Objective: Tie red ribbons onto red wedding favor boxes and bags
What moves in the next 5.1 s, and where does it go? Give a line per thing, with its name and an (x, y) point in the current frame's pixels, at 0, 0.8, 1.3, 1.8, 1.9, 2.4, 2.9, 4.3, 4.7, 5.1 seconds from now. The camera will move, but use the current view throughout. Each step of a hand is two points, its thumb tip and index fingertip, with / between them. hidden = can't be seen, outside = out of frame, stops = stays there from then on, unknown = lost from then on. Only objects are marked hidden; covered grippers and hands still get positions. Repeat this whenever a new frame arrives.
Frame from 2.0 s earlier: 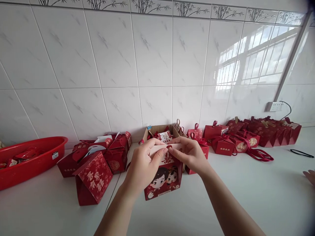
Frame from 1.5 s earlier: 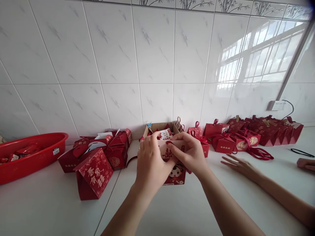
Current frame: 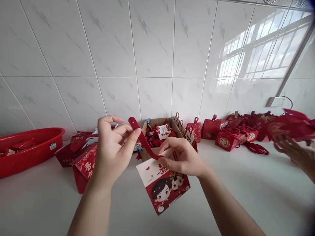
red favor box with cartoon couple: (163, 180) (160, 165) (159, 166) (156, 162) (159, 162) (162, 168) (167, 153) (167, 153) (165, 168) (163, 167)
short red ribbon handle: (144, 141) (154, 148) (157, 155) (161, 156) (163, 154) (169, 151) (169, 172) (167, 174) (163, 142) (162, 142)
left hand: (140, 131)/(129, 125) (161, 142)/(161, 142) (164, 154)/(168, 156) (166, 154)/(173, 154) (166, 153)/(174, 153) (169, 160)/(171, 153) (168, 158)/(176, 162) (165, 161)/(174, 165) (165, 151)/(166, 144) (162, 147)/(158, 130)
right hand: (162, 161)/(162, 157) (173, 157)/(168, 166) (174, 157)/(166, 169) (173, 154)/(170, 165) (173, 153)/(171, 162) (175, 151)/(176, 155) (175, 159)/(177, 155) (173, 161)/(178, 161) (171, 152)/(179, 155) (166, 153)/(174, 152)

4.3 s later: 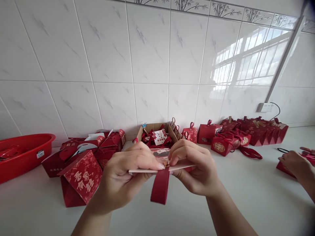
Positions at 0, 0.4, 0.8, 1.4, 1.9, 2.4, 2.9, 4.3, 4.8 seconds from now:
red favor box with cartoon couple: (161, 161) (159, 178) (156, 177) (150, 188) (153, 184) (156, 184) (178, 178) (215, 157) (215, 157)
short red ribbon handle: (160, 186) (157, 151) (156, 150) (160, 147) (165, 146) (168, 146) (183, 144) (219, 139) (219, 139)
red floral favor box with gold characters: (80, 178) (80, 178) (80, 178) (80, 178) (80, 178) (80, 178) (80, 178) (80, 178) (75, 174)
left hand: (159, 170)/(168, 174) (159, 160)/(161, 152) (157, 155)/(152, 138) (157, 149)/(152, 139) (159, 149)/(158, 145) (162, 149)/(160, 147) (156, 145)/(152, 136) (100, 150)/(90, 146) unknown
right hand: (168, 170)/(173, 170) (166, 161)/(174, 163) (160, 162)/(169, 160) (158, 162)/(165, 157) (159, 160)/(172, 155) (162, 156)/(168, 154) (176, 153)/(178, 152) (244, 131)/(257, 126) (241, 133)/(256, 123)

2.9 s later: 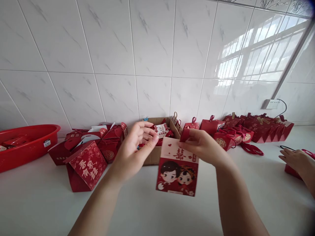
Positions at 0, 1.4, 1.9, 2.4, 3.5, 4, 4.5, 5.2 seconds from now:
red favor box with cartoon couple: (178, 168) (214, 149) stops
short red ribbon handle: (185, 135) (221, 133) stops
red floral favor box with gold characters: (86, 167) (86, 167) (78, 161) (68, 152) (158, 159) (162, 208) (163, 197) (159, 190)
left hand: (158, 135)/(153, 127) (102, 140)/(92, 137) unknown
right hand: (177, 144)/(179, 143) (247, 124)/(261, 120) (245, 126)/(261, 115) (220, 122)/(228, 117) (167, 136)/(170, 135) (170, 184)/(164, 189) (166, 174)/(167, 177) unknown

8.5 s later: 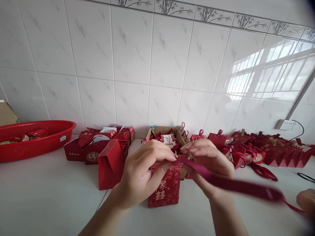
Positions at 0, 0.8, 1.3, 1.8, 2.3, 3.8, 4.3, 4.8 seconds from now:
red floral favor box with gold characters: (165, 186) (166, 185) (164, 186) (164, 186) (168, 185) (166, 188) (165, 187) (170, 171)
red ribbon handle with brass pin: (229, 184) (207, 200) (197, 203) (191, 205) (185, 203) (187, 191) (181, 186) (218, 202)
left hand: (169, 159)/(175, 164) (175, 173)/(185, 177) (177, 170)/(183, 170) (174, 166)/(178, 170) (172, 161)/(176, 164) (163, 172)/(166, 173) (164, 168)/(166, 172) (168, 143)/(165, 140)
right hand: (186, 164)/(192, 153) (192, 167)/(186, 172) (185, 174)/(178, 180) (187, 172)/(176, 178) (189, 163)/(180, 170) (182, 177)/(175, 180) (180, 174)/(174, 176) (190, 163)/(191, 167)

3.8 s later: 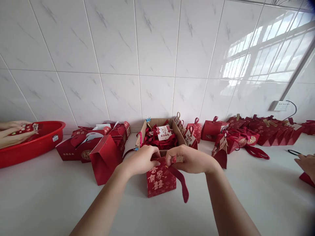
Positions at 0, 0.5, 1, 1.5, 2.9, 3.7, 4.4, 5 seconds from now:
red floral favor box with gold characters: (161, 178) (160, 177) (161, 162) (162, 160) (162, 155) (162, 156) (169, 143) (170, 143)
red ribbon handle with brass pin: (181, 179) (175, 175) (207, 187) (197, 186) (193, 185) (220, 178) (159, 134) (156, 148)
left hand: (158, 163)/(160, 164) (158, 159)/(160, 163) (157, 134)/(155, 132) (153, 132)/(148, 132) (157, 148)/(162, 145) (153, 157)/(157, 152) (149, 144)/(149, 128) (154, 146)/(161, 142)
right hand: (175, 166)/(169, 169) (174, 163)/(167, 166) (179, 152)/(180, 156) (177, 148)/(178, 151) (173, 149)/(169, 150) (167, 148)/(175, 127) (165, 153)/(169, 154) (165, 154)/(168, 157)

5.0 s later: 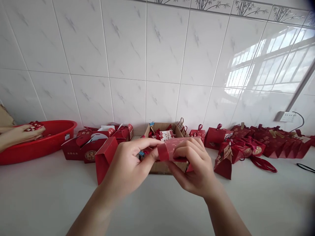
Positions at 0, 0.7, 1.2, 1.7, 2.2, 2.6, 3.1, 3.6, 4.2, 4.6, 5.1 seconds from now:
red floral favor box with gold characters: (177, 148) (179, 148) (178, 149) (167, 149) (166, 152) (168, 152) (171, 152) (167, 163) (165, 167) (165, 172) (167, 173)
red ribbon handle with brass pin: (163, 152) (172, 154) (198, 200) (193, 188) (194, 192) (192, 193) (187, 180) (190, 142) (189, 145) (186, 135) (190, 135)
left hand: (161, 150)/(168, 146) (165, 159)/(173, 155) (169, 170)/(178, 181) (161, 166)/(175, 180) (164, 167)/(174, 176) (165, 167)/(182, 169) (161, 160)/(177, 162) (169, 147)/(169, 144) (171, 149)/(168, 149) (170, 143)/(168, 141) (178, 153)/(172, 145)
right hand: (172, 159)/(175, 162) (177, 158)/(181, 161) (190, 175)/(193, 177) (179, 170)/(173, 168) (182, 172)/(174, 179) (181, 170)/(177, 179) (178, 162)/(174, 170) (175, 150)/(180, 141) (175, 149)/(180, 148) (183, 143)/(179, 141) (187, 139)/(191, 142)

